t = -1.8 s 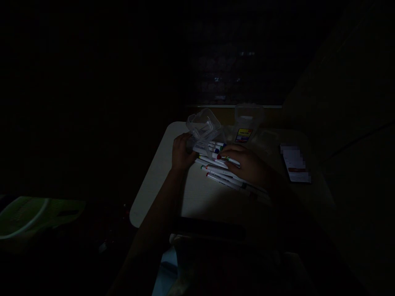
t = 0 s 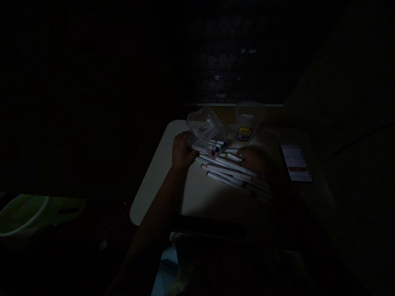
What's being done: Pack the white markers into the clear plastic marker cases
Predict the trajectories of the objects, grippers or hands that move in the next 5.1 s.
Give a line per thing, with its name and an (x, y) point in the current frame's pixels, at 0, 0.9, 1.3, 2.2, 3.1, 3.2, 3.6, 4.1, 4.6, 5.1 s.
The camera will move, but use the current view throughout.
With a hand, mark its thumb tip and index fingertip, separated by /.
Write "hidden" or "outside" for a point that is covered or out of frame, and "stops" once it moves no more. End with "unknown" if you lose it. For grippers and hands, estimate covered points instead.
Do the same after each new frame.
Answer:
white marker with teal cap: (238, 160) (251, 151) (257, 138) (233, 140) (223, 139) (220, 140) (212, 139) stops
right hand: (241, 162)/(237, 159) (255, 144)/(253, 121) (262, 140)/(264, 117) (242, 145)/(236, 138) (239, 146)/(231, 145) (238, 147)/(229, 147) (236, 148)/(228, 148) (244, 143)/(238, 142) (248, 156)/(244, 153) (250, 155)/(248, 154)

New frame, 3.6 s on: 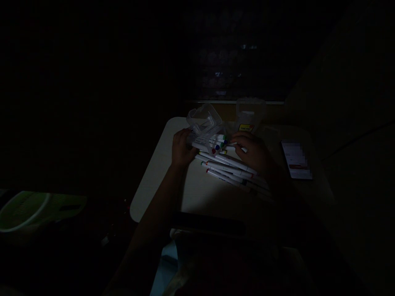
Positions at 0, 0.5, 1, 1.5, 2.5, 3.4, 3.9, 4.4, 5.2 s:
white marker with black cap: (233, 148) (233, 148) (237, 149) (238, 149) (243, 135) (225, 143) (211, 140) (211, 140) hidden
right hand: (236, 146)/(228, 145) (244, 141)/(238, 139) (248, 153)/(245, 151) (250, 153)/(248, 152) (266, 131)/(262, 126) (235, 149)/(233, 147) (244, 142)/(240, 144) (249, 172)/(246, 170) (250, 161)/(247, 157)

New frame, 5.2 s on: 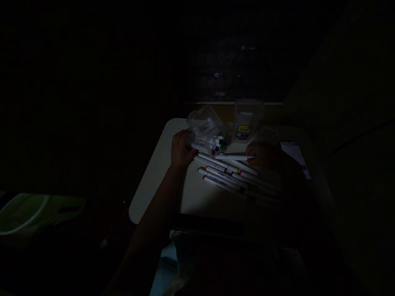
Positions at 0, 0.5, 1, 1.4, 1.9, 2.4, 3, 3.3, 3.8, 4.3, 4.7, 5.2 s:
white marker with pink cap: (236, 157) (241, 149) (252, 142) (241, 137) (227, 145) (221, 146) (205, 146) (205, 146) (205, 146) (205, 146) hidden hidden
white marker with light blue cap: (240, 166) (240, 166) (240, 166) (240, 166) (240, 166) (240, 166) (240, 166) (240, 166) (238, 162) (248, 149) (247, 143) (239, 142)
right hand: (249, 161)/(246, 158) (248, 145)/(245, 141) (265, 135)/(264, 127) (253, 136)/(254, 131) (234, 149)/(231, 149) (231, 152)/(230, 151) (235, 147)/(235, 149) (249, 166)/(251, 167) (248, 167)/(248, 166) (250, 144)/(251, 140) (254, 138)/(256, 136) (244, 140)/(246, 135)

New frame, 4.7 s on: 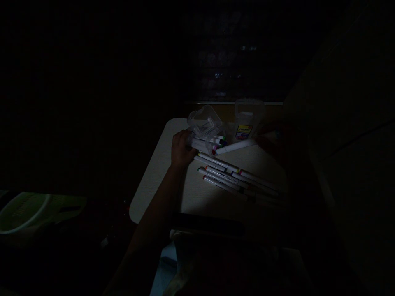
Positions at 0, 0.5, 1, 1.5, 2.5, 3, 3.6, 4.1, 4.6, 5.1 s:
white marker with light blue cap: (247, 143) (239, 142) (226, 148) (221, 149) (206, 146) stops
white marker with yellow cap: (220, 162) (220, 162) (220, 162) (220, 162) (220, 162) (220, 162) (218, 162) (224, 157) (237, 152) (248, 142)
right hand: (254, 137)/(256, 136) (245, 140)/(247, 135) (232, 155)/(227, 150) (230, 159)/(227, 152) (224, 160)/(215, 157) (229, 155)/(221, 153) (236, 171)/(236, 170) (242, 159)/(241, 159) (246, 146)/(246, 145) (276, 126)/(274, 126)

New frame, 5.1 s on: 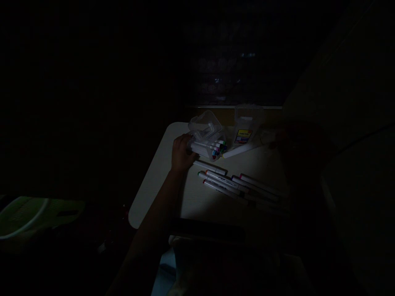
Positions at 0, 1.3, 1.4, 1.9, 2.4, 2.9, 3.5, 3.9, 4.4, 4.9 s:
white marker with yellow cap: (248, 146) (219, 142) (212, 141) (212, 141) (212, 141) (212, 141) (212, 141) hidden hidden hidden
white marker with dark cap: (210, 167) (210, 167) (210, 167) (210, 167) (210, 167) (215, 162) (227, 158) (247, 142) (240, 140) (229, 144)
right hand: (275, 131)/(273, 131) (236, 148)/(239, 147) (237, 146)/(239, 148) (234, 168)/(230, 164) (223, 175)/(225, 174) (231, 166)/(231, 167) (237, 155)/(234, 152) (270, 133)/(269, 131) (258, 138)/(257, 132) (239, 147)/(238, 144)

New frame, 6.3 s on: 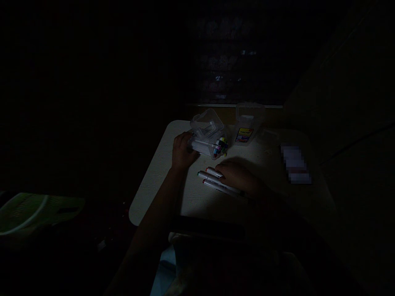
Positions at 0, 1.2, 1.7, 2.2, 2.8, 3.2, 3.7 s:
white marker with orange cap: (222, 176) (244, 152) (240, 142) (230, 148) (228, 149) (229, 149) (207, 143)
right hand: (219, 177)/(216, 176) (247, 148)/(249, 136) (248, 145)/(249, 136) (234, 153)/(231, 150) (235, 156)/(231, 151) (238, 155)/(233, 148) (235, 157)/(231, 154)

